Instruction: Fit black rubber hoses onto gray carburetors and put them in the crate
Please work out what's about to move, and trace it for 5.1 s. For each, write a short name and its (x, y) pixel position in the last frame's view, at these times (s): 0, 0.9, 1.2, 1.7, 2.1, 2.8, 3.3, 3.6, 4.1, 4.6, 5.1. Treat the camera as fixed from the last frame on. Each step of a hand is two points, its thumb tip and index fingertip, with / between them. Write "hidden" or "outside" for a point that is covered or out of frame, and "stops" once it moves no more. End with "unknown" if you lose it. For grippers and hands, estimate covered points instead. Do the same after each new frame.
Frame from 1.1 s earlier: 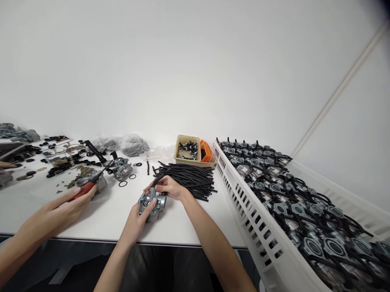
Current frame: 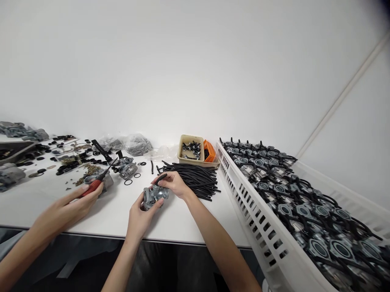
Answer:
gray carburetor: (154, 196) (147, 198) (141, 196) (154, 191) (145, 202) (141, 196) (141, 196) (143, 196) stops
long black rubber hose: hidden hidden hidden hidden hidden hidden hidden hidden (192, 159) (189, 148) (183, 158)
carburetor cap with black elbow tube: (160, 178) (154, 183) (147, 182) (158, 166) (144, 177) (134, 172) stops
left hand: (162, 198)/(154, 189) (158, 197)/(146, 186) (149, 196)/(135, 185) (134, 190)/(133, 181) (135, 185)/(149, 184) (129, 189)/(144, 185) (130, 189)/(144, 185) (132, 189)/(145, 186) stops
right hand: (156, 184)/(155, 182) (149, 190)/(162, 182) (140, 208)/(141, 178) (158, 181)/(154, 177) (143, 193)/(141, 184) (178, 171)/(175, 169) (186, 162)/(181, 160) (183, 168)/(181, 163) (190, 157)/(189, 155) (187, 157)/(187, 147) (168, 166)/(178, 166)

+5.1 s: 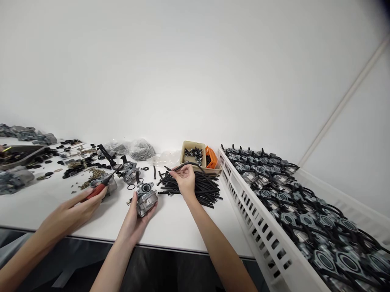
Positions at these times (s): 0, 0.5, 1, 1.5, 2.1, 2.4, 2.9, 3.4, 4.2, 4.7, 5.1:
gray carburetor: (146, 199) (142, 198) (142, 197) (143, 198) (144, 199) (143, 199) (143, 198) (140, 197) (138, 198) (140, 198) (142, 198)
long black rubber hose: (186, 164) (172, 171) (168, 175) (173, 182) (180, 189) (177, 194) (175, 198) (174, 195) (172, 200) (173, 191) (172, 188)
carburetor cap with black elbow tube: (138, 176) (131, 178) (130, 178) (132, 179) (136, 178) (134, 178) (132, 178) (127, 179) (123, 180) (125, 180) (127, 178)
left hand: (137, 194)/(145, 190) (133, 194)/(141, 189) (133, 195)/(142, 189) (135, 194)/(143, 190) (134, 193)/(142, 189) (133, 194)/(142, 190) (134, 195)/(139, 189) (131, 196)/(138, 191) (127, 198)/(131, 191) (128, 198)/(129, 191) (130, 196)/(132, 191)
right hand: (171, 172)/(181, 171) (160, 181)/(174, 177) (151, 191)/(156, 177) (149, 197)/(152, 197) (151, 200)/(155, 201) (149, 203)/(156, 202) (147, 201)/(154, 202) (148, 197)/(151, 197) (150, 197)/(151, 205) (151, 195)/(154, 202) (156, 188)/(163, 198)

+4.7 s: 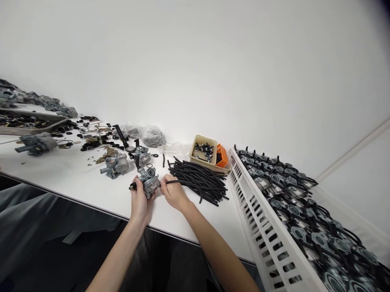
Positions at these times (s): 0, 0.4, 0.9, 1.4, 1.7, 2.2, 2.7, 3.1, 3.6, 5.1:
gray carburetor: (149, 182) (151, 182) (150, 180) (151, 181) (152, 181) (152, 182) (158, 186) (160, 191) (161, 195) (164, 199)
long black rubber hose: (182, 182) (182, 178) (184, 186) (185, 202) (186, 196) (176, 173) (173, 173) (173, 175) (169, 179) (163, 184)
carburetor cap with black elbow tube: (137, 162) (140, 161) (138, 161) (141, 161) (143, 161) (145, 162) (158, 161) (164, 165) (167, 169) (173, 175)
left hand: (139, 180)/(140, 174) (141, 179)/(143, 174) (142, 179)/(143, 174) (140, 179)/(139, 174) (142, 178)/(142, 172) (144, 178)/(151, 177) (152, 178)/(159, 177) (155, 181)/(161, 177) (158, 184)/(163, 181) (162, 181)/(167, 182)
right hand: (161, 181)/(163, 189) (166, 175)/(171, 187) (163, 179)/(168, 189) (162, 185)/(166, 195) (163, 182)/(167, 194) (173, 174)/(176, 175) (171, 176)/(178, 173) (171, 179)/(176, 174) (170, 184)/(168, 175) (176, 191)/(165, 169)

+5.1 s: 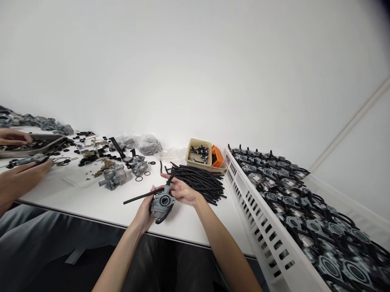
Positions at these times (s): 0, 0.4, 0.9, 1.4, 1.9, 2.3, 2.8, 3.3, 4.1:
gray carburetor: (162, 204) (162, 198) (155, 192) (149, 191) (150, 191) (149, 191) (149, 191) (150, 192) (154, 192)
long black rubber hose: (160, 190) (157, 188) (155, 193) (153, 195) (160, 188) (159, 188) (158, 189) (158, 190) (162, 191)
carburetor cap with black elbow tube: (169, 180) (165, 174) (153, 170) (147, 170) (145, 169) (145, 169) (144, 169) (144, 170) (151, 170)
left hand: (159, 187)/(165, 187) (157, 185)/(162, 184) (150, 185)/(145, 181) (147, 185)/(139, 184) (146, 184)/(137, 184) (145, 185)/(138, 184) (144, 185)/(138, 185) (142, 185)/(139, 185) (148, 185)/(145, 184)
right hand: (172, 194)/(161, 176) (169, 186)/(166, 173) (171, 175)/(171, 177) (155, 211)/(156, 203) (163, 191)/(161, 190) (164, 188)/(160, 188) (162, 192)/(160, 191) (160, 192)/(163, 193) (155, 195)/(158, 179)

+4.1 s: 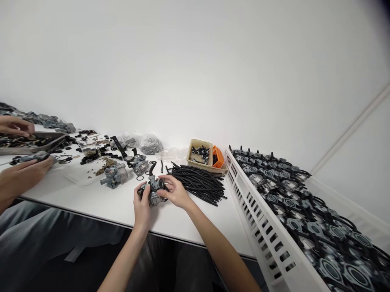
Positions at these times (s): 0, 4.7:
gray carburetor: (155, 191) (302, 182)
right hand: (157, 194)/(159, 178) (312, 185)/(312, 176)

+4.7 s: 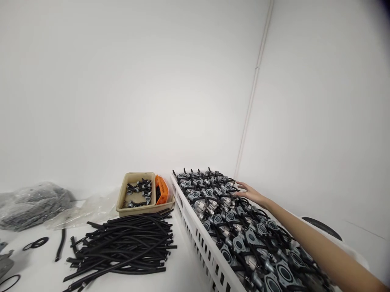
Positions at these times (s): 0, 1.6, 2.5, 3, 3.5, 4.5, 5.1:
gray carburetor: (4, 266) outside outside outside outside outside outside
carburetor cap with black elbow tube: hidden hidden hidden hidden (135, 183) (104, 272) (103, 284)
right hand: (236, 191)/(234, 182) (143, 287)/(141, 280) outside/(136, 291) (136, 189)/(134, 188) (136, 182)/(135, 183) (103, 277)/(102, 267) outside/(97, 284)

